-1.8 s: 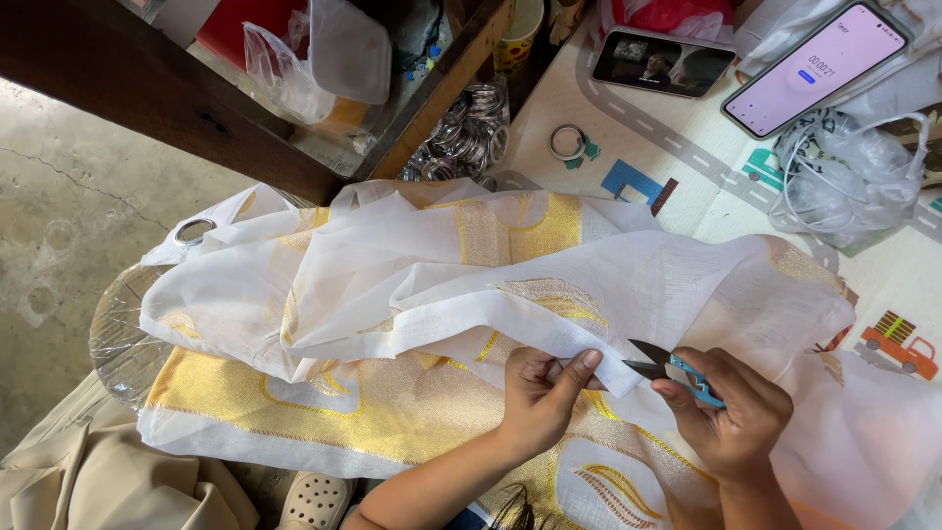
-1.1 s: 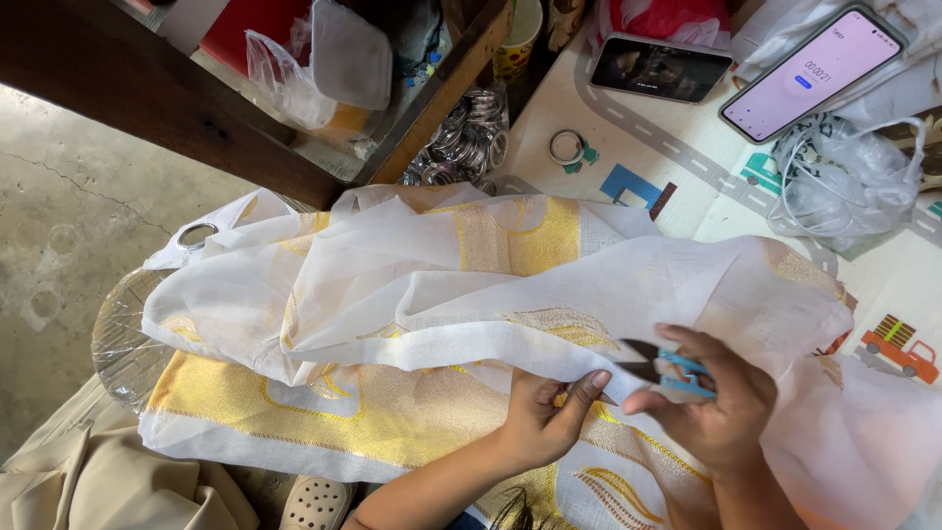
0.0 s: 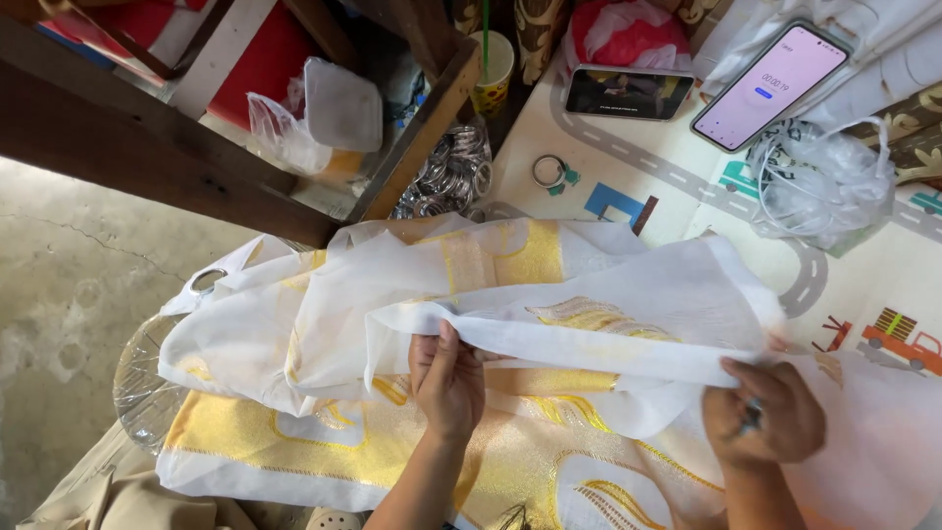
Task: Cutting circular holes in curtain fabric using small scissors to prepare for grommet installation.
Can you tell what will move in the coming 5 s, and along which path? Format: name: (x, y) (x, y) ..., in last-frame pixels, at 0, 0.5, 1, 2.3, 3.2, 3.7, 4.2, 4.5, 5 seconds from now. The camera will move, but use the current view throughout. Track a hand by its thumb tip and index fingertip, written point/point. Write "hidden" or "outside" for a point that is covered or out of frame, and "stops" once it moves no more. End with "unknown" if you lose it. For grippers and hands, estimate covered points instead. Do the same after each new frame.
small blue thread snips: (751, 414) (676, 500) (717, 423) (692, 390) (672, 385) (662, 382) (645, 438) (647, 448) (675, 415)
left hand: (449, 328)/(454, 316) (573, 351)/(563, 333) (587, 372)/(580, 365) (536, 345)/(559, 347) (538, 337)/(581, 350) (539, 336)/(578, 353) (527, 333)/(564, 339) (486, 325)/(523, 317) (597, 384)/(590, 385)
right hand: (752, 382)/(722, 365) (685, 434)/(673, 433) (636, 427)/(656, 380) (675, 403)/(688, 386) (655, 396)/(668, 377) (644, 391)/(672, 375) (593, 438)/(646, 401) (651, 414)/(645, 402) (619, 399)/(631, 384)

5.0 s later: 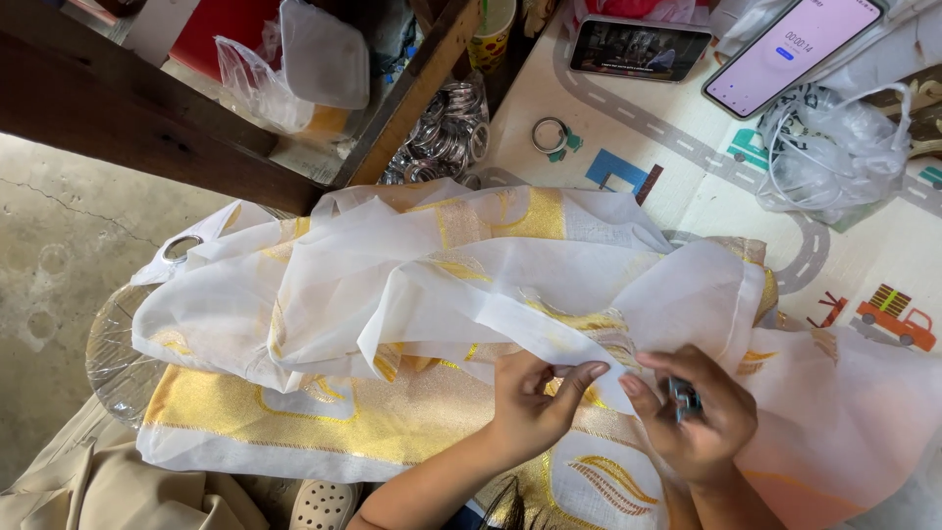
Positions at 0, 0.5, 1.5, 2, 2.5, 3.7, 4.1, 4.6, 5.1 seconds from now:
small blue thread snips: (681, 397) (687, 373) (664, 376) (693, 394) (692, 383) (660, 379) (663, 390) (715, 385) (676, 396)
left hand: (600, 364)/(593, 365) (608, 368)/(596, 373) (605, 364)/(592, 377) (562, 339)/(577, 324) (615, 371)/(604, 370) (594, 366)/(603, 366) (608, 371)/(611, 387) (568, 346)/(584, 341) (558, 340)/(574, 328)
right hand: (624, 380)/(637, 364) (651, 369)/(646, 363) (656, 384)/(669, 367) (632, 388)/(673, 352) (660, 365)/(652, 373) (653, 390)/(672, 367) (624, 396)/(657, 354) (701, 403)/(697, 359) (655, 400)/(687, 382)

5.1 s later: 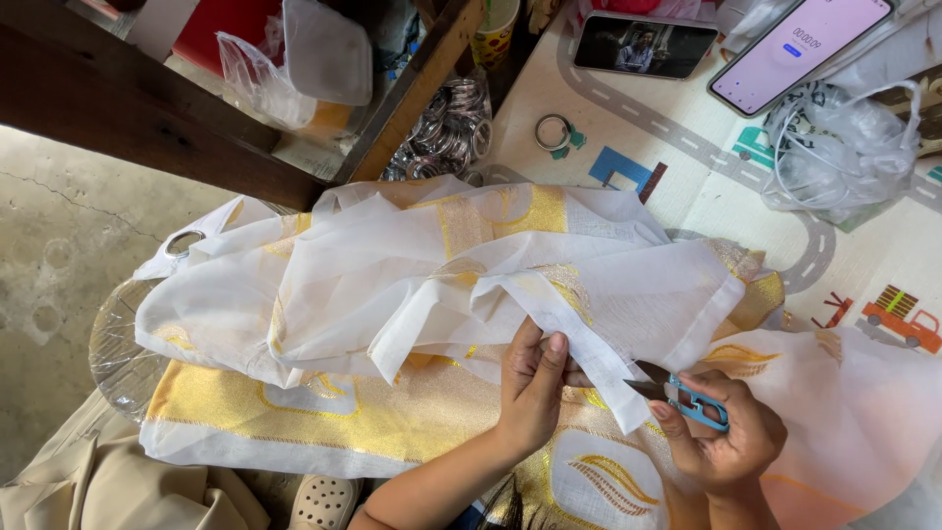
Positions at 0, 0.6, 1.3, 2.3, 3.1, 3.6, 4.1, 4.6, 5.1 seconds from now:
sheer white and gold curtain: (503, 317) (500, 316) (504, 322) (504, 332) (512, 331) (540, 346) (511, 334) (507, 331) (523, 331)
small blue thread snips: (679, 396) (697, 392) (705, 412) (690, 388) (692, 396) (714, 367) (716, 425) (748, 384) (704, 378)
left hand: (560, 339)/(575, 327) (553, 335)/(569, 317) (625, 369)/(610, 331) (628, 366)/(605, 329) (607, 360)/(595, 315) (503, 376)/(488, 327) (571, 365)/(564, 367) (573, 370)/(566, 371) (497, 356)/(505, 340)
right hand: (658, 400)/(690, 382) (677, 405)/(701, 370) (682, 424)/(711, 383) (667, 393)/(689, 374) (670, 402)/(693, 373) (727, 349)/(719, 335) (675, 439)/(702, 380) (677, 362)/(680, 371) (714, 340)/(713, 325)

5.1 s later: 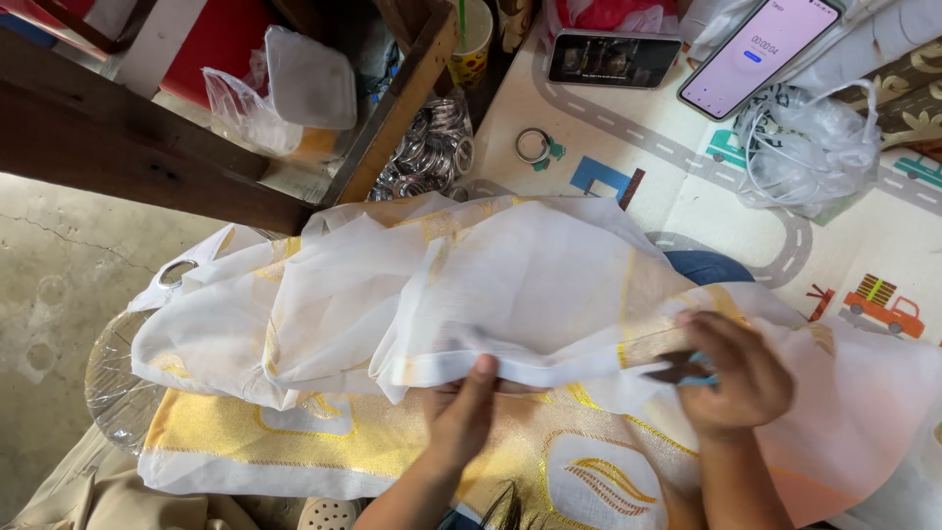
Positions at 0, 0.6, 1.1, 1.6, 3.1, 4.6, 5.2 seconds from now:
sheer white and gold curtain: (508, 336) (511, 341) (513, 341) (515, 341) (491, 360) (477, 352) (490, 332)
small blue thread snips: (683, 370) hidden hidden (802, 486) (826, 360) (590, 367) (756, 220)
left hand: (484, 362)/(492, 346) (157, 363)/(141, 348) (345, 336)/(306, 330) (733, 411)/(698, 430) (476, 351)/(455, 309) (515, 375)/(467, 313) (487, 336)/(470, 296)
right hand: (690, 333)/(688, 318) (938, 320)/(926, 309) unknown

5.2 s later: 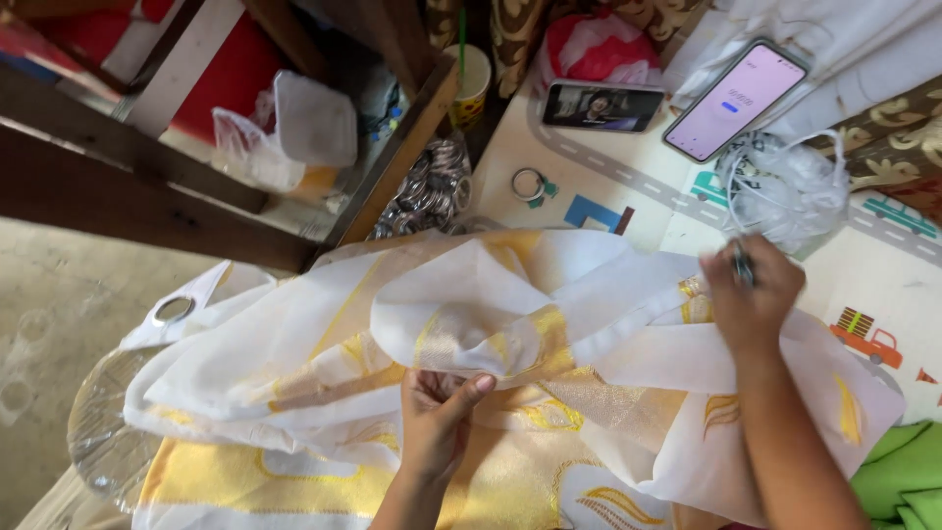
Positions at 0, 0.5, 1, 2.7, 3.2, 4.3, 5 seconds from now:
sheer white and gold curtain: (493, 375) (513, 338) (519, 333) (511, 382) (503, 373) (524, 379) (512, 385)
small blue thread snips: (742, 265) (671, 196) (664, 187) (862, 382) (534, 343) (572, 336) (533, 344)
left hand: (490, 380)/(472, 339) (496, 359)/(479, 330) (498, 349)/(491, 332) (373, 376)/(370, 372) (373, 380)/(369, 374) (533, 345)/(536, 345) (502, 335)/(503, 343)
right hand: (710, 246)/(725, 276) (691, 200)/(685, 192) (688, 186)/(688, 185) (815, 394)/(834, 338) (549, 340)/(513, 329) (549, 334)/(549, 343) (537, 350)/(547, 336)

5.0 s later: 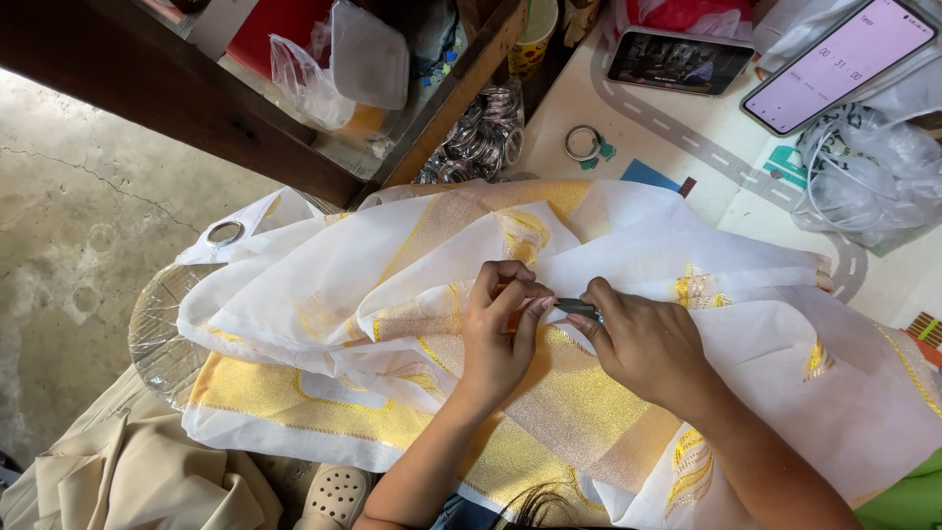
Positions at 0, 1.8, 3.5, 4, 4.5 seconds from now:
sheer white and gold curtain: (548, 346) (542, 348) (190, 506) (275, 361) (456, 323)
small blue thread snips: (574, 308) outside outside (930, 285) hidden
left hand: (545, 293)/(545, 302) (182, 326)/(156, 297) unknown
right hand: (578, 314)/(590, 302) (898, 290)/outside outside (832, 286)/(842, 260) outside

